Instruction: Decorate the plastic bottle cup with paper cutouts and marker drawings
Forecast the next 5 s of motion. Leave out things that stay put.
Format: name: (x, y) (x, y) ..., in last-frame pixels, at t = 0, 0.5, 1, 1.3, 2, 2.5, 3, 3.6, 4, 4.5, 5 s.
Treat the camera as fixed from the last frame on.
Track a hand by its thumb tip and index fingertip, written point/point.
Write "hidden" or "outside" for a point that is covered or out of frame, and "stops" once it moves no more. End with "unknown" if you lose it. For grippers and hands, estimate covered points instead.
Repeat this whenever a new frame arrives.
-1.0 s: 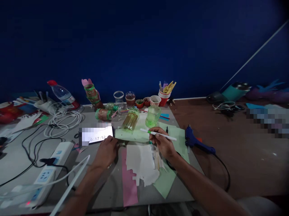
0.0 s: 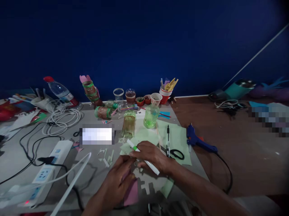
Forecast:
white marker with green band: (144, 157) (151, 150) (165, 136) (183, 127) (140, 147) (145, 150) (150, 147) (153, 143) (154, 142) (169, 136) (164, 139)
light green paper piece: (136, 142) (138, 147) (150, 132) (160, 125) (138, 152) (139, 152) (141, 148) (141, 152) (141, 152) (150, 149) (145, 150)
pale green paper cutouts: hidden (128, 153) (121, 146) (124, 138) (123, 143) (126, 142) (134, 143) (135, 140) (134, 139) (133, 146) (122, 156)
left hand: (131, 173)/(137, 160) (122, 166)/(123, 170) (106, 150)/(112, 157) (105, 141)/(114, 143) (120, 145)/(123, 146) (123, 148)/(127, 145) (137, 152)/(134, 136) (128, 139)/(128, 131) (126, 139)/(127, 132) (121, 143)/(126, 140) (114, 156)/(118, 146)
right hand: (139, 166)/(131, 153) (146, 145)/(140, 144) (163, 131)/(156, 128) (170, 128)/(175, 120) (139, 149)/(132, 145) (143, 149)/(136, 149) (144, 141)/(142, 143) (145, 137)/(144, 139) (147, 138)/(145, 141) (160, 130)/(158, 132) (157, 134)/(155, 134)

